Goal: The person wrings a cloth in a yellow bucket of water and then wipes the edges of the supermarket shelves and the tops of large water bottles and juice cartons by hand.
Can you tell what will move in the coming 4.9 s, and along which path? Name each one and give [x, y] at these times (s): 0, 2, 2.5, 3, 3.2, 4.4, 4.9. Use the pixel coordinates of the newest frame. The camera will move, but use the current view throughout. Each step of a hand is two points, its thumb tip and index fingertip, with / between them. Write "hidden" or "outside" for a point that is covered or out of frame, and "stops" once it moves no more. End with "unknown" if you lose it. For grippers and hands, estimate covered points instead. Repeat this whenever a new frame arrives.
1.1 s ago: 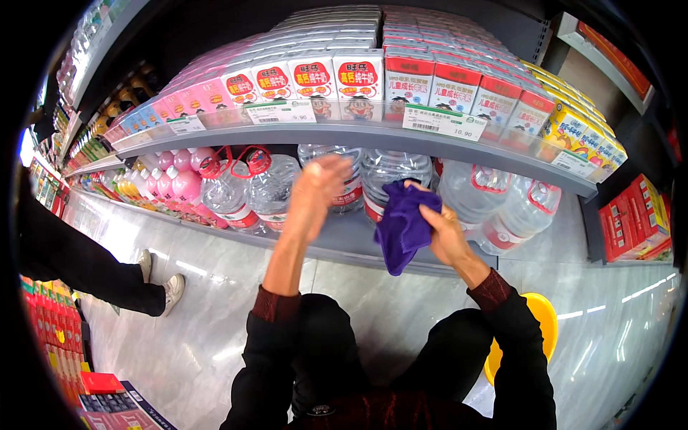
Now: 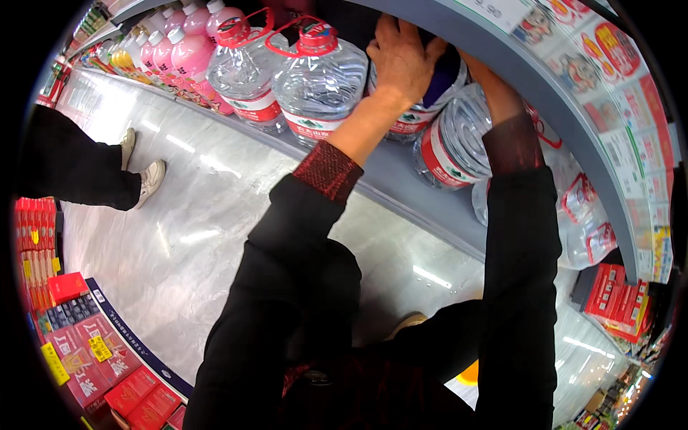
purple cleaning cloth: [443, 71] [251, 43] [249, 126] [228, 59] [227, 86] [195, 93] [205, 100]
left hand: [428, 42]/[406, 21] [243, 23]/[226, 9] [240, 121]/[225, 110] [222, 51]/[211, 43] [216, 76]/[214, 71] [206, 91]/[184, 84] [216, 97]/[199, 93]
right hand: [485, 27]/[474, 6] [443, 40]/[445, 31] [443, 38]/[445, 32] [450, 47]/[455, 41] [414, 32]/[418, 24] [205, 28]/[182, 28] [210, 26]/[185, 29]

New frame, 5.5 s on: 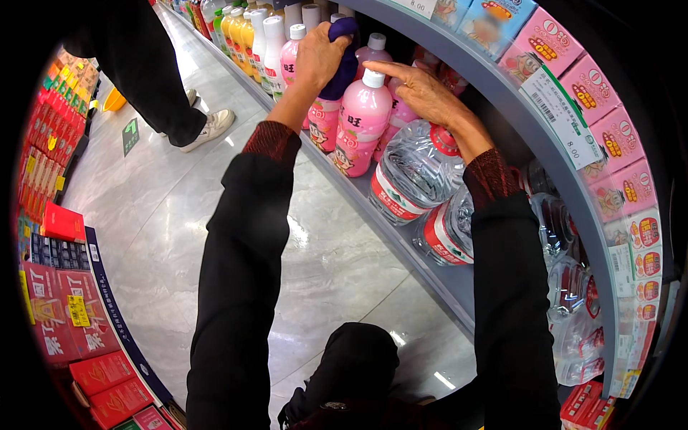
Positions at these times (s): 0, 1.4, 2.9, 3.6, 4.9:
purple cleaning cloth: [343, 56] [329, 57] [329, 119] [413, 100] [372, 122]
left hand: [348, 39]/[335, 33] [340, 77]/[311, 54] [357, 133]/[355, 125] [401, 105]/[392, 93] [364, 142]/[363, 115]
right hand: [399, 90]/[367, 66] [397, 92]/[367, 67] [412, 65]/[408, 48] [414, 67]/[415, 55] [418, 72]/[417, 57]

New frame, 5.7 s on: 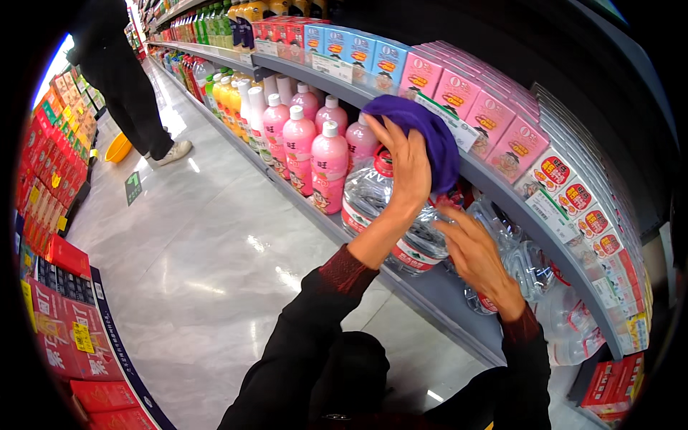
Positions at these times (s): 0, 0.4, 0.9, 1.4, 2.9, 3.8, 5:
purple cleaning cloth: [426, 134] [323, 83] [410, 129] [497, 173] [534, 145] [538, 142] [574, 145]
left hand: [402, 128]/[376, 115] [298, 64]/[302, 66] [389, 115]/[372, 103] [502, 161]/[480, 125] [564, 135]/[555, 99] [553, 128]/[551, 125] [598, 112]/[590, 121]
right hand: [452, 238]/[442, 223] [489, 309]/[483, 294] [446, 357]/[437, 343] [456, 364]/[448, 349] [598, 318]/[615, 300] [583, 242]/[620, 197] [590, 240]/[605, 213]

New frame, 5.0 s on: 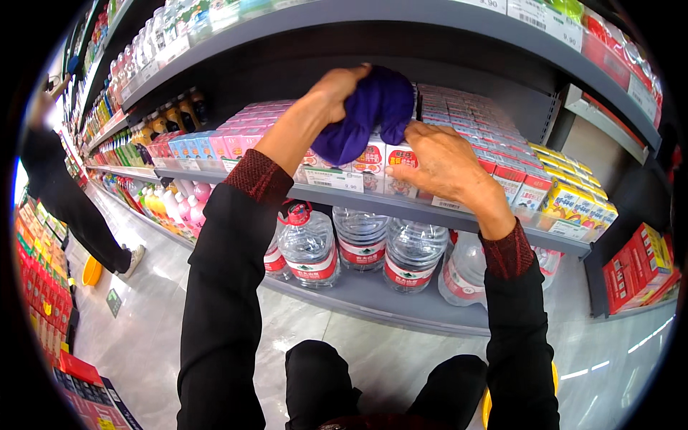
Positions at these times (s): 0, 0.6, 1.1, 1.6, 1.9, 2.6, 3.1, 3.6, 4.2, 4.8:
purple cleaning cloth: [371, 110] [361, 111] [387, 93] [380, 88] [402, 82] [484, 115] [518, 136] [474, 132] [602, 102] [556, 68]
left hand: [371, 68]/[380, 79] [357, 109]/[338, 109] [360, 157]/[324, 123] [362, 159]/[327, 125] [371, 160]/[334, 123] [362, 160]/[327, 124] [355, 158]/[326, 125] [350, 155]/[322, 124] [287, 66]/[311, 70] [276, 20]/[298, 15]
right hand: [399, 173]/[417, 139] [354, 105]/[377, 83] [396, 101]/[396, 97] [405, 94]/[395, 89] [395, 90]/[398, 92] [492, 120]/[493, 120] [529, 143]/[530, 137] [492, 144]/[488, 131] [624, 106]/[627, 90] [582, 98]/[582, 92]

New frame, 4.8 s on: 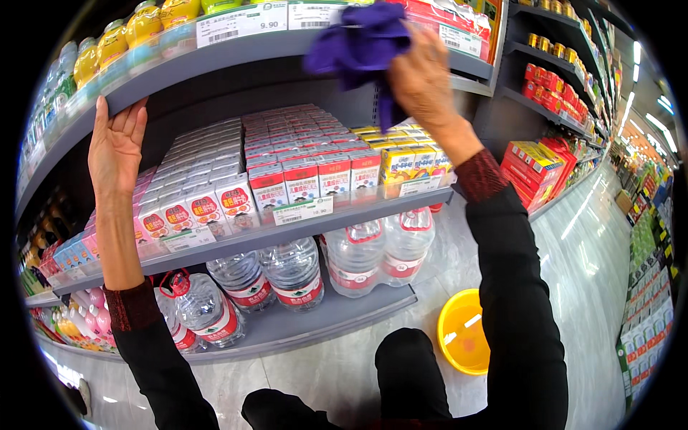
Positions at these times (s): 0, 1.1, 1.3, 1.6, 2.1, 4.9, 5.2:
purple cleaning cloth: [360, 48] [181, 170] [97, 158] [211, 37] [79, 189] hidden [408, 207]
left hand: [104, 101]/[122, 88] [119, 155]/[153, 128] [52, 134]/[71, 100] [260, 65]/[252, 20] [56, 139]/[48, 126] unknown
right hand: [393, 64]/[392, 59] [232, 154]/[196, 136] [267, 50]/[248, 14] [280, 51]/[262, 21] [287, 47]/[248, 25] [353, 188]/[370, 69] [395, 219]/[407, 175]

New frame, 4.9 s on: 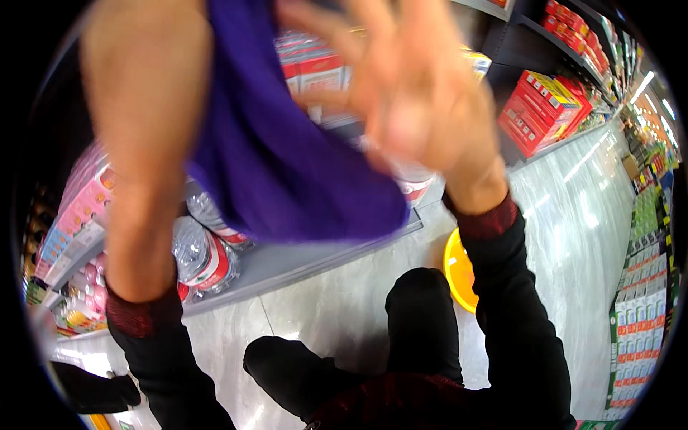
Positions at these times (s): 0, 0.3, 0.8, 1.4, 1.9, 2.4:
purple cleaning cloth: hidden [418, 116] [400, 123] [414, 113] [366, 132] [499, 247]
right hand: [325, 44]/outside [400, 132]/[414, 77] [411, 128]/[415, 109] [414, 121]/[421, 99] [370, 162]/[359, 150] [503, 241]/[499, 230]

